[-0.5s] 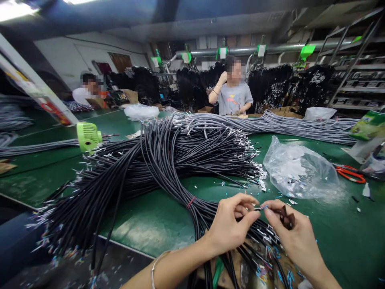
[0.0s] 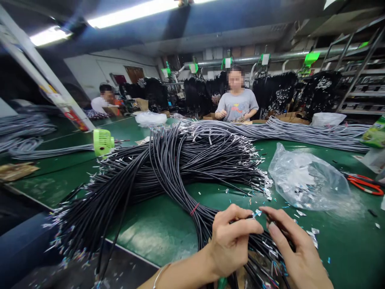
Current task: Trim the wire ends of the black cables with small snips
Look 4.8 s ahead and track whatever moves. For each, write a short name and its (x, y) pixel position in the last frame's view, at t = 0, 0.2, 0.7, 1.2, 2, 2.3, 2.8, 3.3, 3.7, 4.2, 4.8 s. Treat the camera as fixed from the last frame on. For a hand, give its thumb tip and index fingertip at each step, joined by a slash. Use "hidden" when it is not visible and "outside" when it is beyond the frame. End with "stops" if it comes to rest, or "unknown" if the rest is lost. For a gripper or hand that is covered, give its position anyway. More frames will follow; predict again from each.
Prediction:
small black snips: (277, 226) (274, 231) (275, 232) (283, 233) (282, 224) (297, 222) (293, 229) (286, 220) (283, 216) (295, 219) (288, 207)
black cable: (238, 221) (242, 226) (243, 228) (243, 221) (249, 226) (251, 225) (252, 227) (251, 224) (250, 222) (244, 224) (244, 219)
left hand: (248, 223)/(262, 232) (250, 230)/(265, 235) (252, 233)/(268, 237) (254, 220)/(256, 221) (265, 228)/(266, 230) (263, 226)/(264, 227) (263, 227)/(265, 228) (264, 227)/(265, 231) (262, 224)/(260, 229) (266, 222)/(259, 239) (261, 221)/(254, 223)
right hand: (269, 227)/(261, 212) (267, 231)/(258, 218) (267, 230)/(258, 220) (269, 229)/(262, 215) (269, 221)/(268, 234) (279, 215)/(279, 222) (271, 220)/(272, 231) (271, 219)/(270, 229) (268, 215)/(267, 222) (275, 213)/(273, 215) (274, 203)/(271, 202)

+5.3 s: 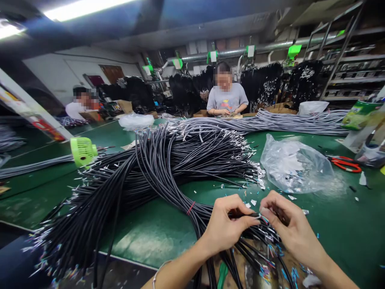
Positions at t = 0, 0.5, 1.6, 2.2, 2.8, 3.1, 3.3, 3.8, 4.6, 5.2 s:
small black snips: (279, 214) (277, 217) (275, 219) (277, 218) (282, 222) (274, 213) (274, 207) (282, 220) (287, 199) (275, 213)
black cable: (244, 215) (237, 216) (239, 219) (237, 214) (244, 220) (242, 213) (243, 212) (242, 214) (237, 207) (240, 209)
left hand: (261, 219)/(254, 221) (249, 213)/(247, 219) (245, 212)/(249, 216) (247, 209)/(249, 224) (257, 214)/(248, 240) (257, 218)/(256, 223) (255, 214)/(255, 222) (254, 208)/(247, 232) (251, 203)/(255, 215) (255, 206)/(256, 220)
right hand: (261, 208)/(262, 215) (265, 215)/(256, 203) (262, 216)/(252, 207) (263, 214)/(253, 204) (262, 214)/(264, 221) (260, 213)/(263, 222) (261, 210)/(262, 218) (272, 209)/(269, 211) (269, 188)/(265, 188) (261, 206)/(258, 208)

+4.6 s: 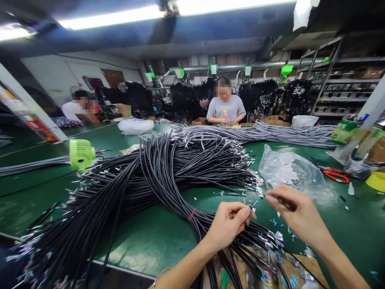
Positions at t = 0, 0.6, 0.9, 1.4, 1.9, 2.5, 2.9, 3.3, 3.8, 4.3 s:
small black snips: (285, 204) (275, 217) (274, 218) (278, 226) (274, 224) (273, 207) (289, 217) (270, 217) stops
left hand: (253, 207)/(256, 220) (257, 210)/(257, 225) (253, 207)/(253, 222) (258, 212)/(253, 223) (259, 216)/(252, 225) (252, 216)/(251, 223) (249, 215)/(259, 207) (244, 208)/(249, 206) (247, 211)/(253, 205) (246, 210)/(248, 217)
right hand: (268, 194)/(265, 194) (262, 211)/(259, 213) (262, 215)/(259, 214) (265, 215)/(258, 211) (270, 218)/(259, 213) (259, 207)/(258, 219) (268, 210)/(264, 216) (260, 214)/(254, 203) (257, 213)/(249, 209) (259, 215)/(252, 208)

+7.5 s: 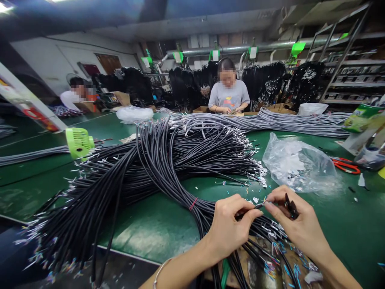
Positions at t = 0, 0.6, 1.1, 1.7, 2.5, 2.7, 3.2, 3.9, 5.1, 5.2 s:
small black snips: (291, 208) (287, 215) (320, 192) (293, 211) (294, 211) (292, 214) (284, 202) (293, 214) (287, 207) (288, 207)
black cable: (245, 211) (245, 210) (244, 213) (244, 208) (245, 211) (245, 210) (247, 211) (239, 199) hidden hidden
left hand: (258, 210)/(257, 216) (259, 210)/(256, 222) (258, 209)/(258, 223) (257, 207)/(255, 217) (258, 209)/(253, 216) (258, 209)/(253, 216) (259, 211)/(258, 218) (253, 199)/(254, 204) (250, 219)/(251, 222) (251, 228)/(251, 225)
right hand: (267, 203)/(268, 207) (268, 208)/(268, 211) (295, 183)/(296, 184) (271, 203)/(267, 204) (271, 204)/(266, 204) (270, 205)/(266, 205) (265, 204)/(262, 204) (273, 207)/(270, 212) (269, 198)/(264, 202) (270, 199)/(265, 201)

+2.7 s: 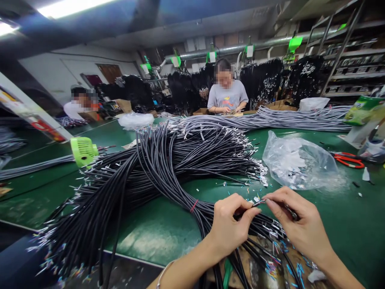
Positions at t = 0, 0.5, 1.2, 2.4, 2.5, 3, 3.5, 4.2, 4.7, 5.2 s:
small black snips: (291, 212) (283, 200) (291, 212) (286, 205) (287, 205) (283, 210) (281, 211) (273, 209) (274, 213) (279, 218)
black cable: (244, 210) (246, 211) (237, 199) hidden hidden hidden hidden hidden hidden hidden
black cable: hidden hidden hidden hidden (245, 222) (239, 205) (241, 205) (238, 202) (236, 204) (248, 216)
left hand: (256, 208)/(252, 216) (258, 210)/(257, 217) (252, 198)/(253, 203) (250, 219)/(252, 222) (251, 227)/(252, 225) (246, 204)/(251, 204) (241, 206)/(255, 190) (245, 202)/(250, 201) (250, 200)/(251, 217) (253, 214)/(257, 217)
right hand: (269, 204)/(265, 204) (264, 203)/(261, 203) (272, 206)/(268, 211) (268, 197)/(263, 201) (268, 197)/(264, 200) (265, 204)/(262, 202) (265, 205)/(260, 200) (259, 203)/(252, 196) (260, 207)/(255, 200) (271, 214)/(265, 221)

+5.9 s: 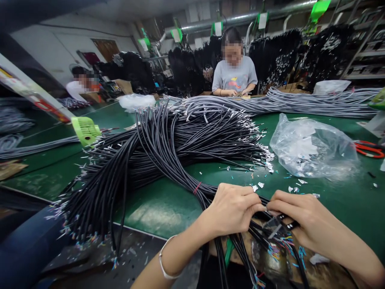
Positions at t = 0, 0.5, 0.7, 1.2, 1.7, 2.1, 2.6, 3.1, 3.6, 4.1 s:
small black snips: (280, 224) (287, 219) (277, 215) (308, 226) (297, 196) (284, 196) (288, 201) (301, 219) (288, 221) (323, 165)
black cable: (256, 210) (254, 210) (259, 214) (251, 197) (251, 198) (246, 188) (247, 191) (252, 199) (254, 197) (253, 189)
left hand: (263, 205)/(254, 210) (263, 207)/(261, 213) (270, 215)/(266, 223) (262, 190)/(255, 213) (271, 198)/(267, 203) (267, 193)/(265, 190) (265, 191)/(263, 195) (267, 192)/(257, 215) (274, 198)/(259, 205) (266, 189)/(267, 191)
right hand: (297, 220)/(268, 215) (285, 214)/(269, 216) (277, 205)/(268, 208) (277, 207)/(264, 198) (270, 192)/(267, 196) (274, 194)/(264, 179) (275, 197)/(266, 185) (274, 202)/(265, 197) (278, 205)/(269, 202) (307, 167)/(307, 168)

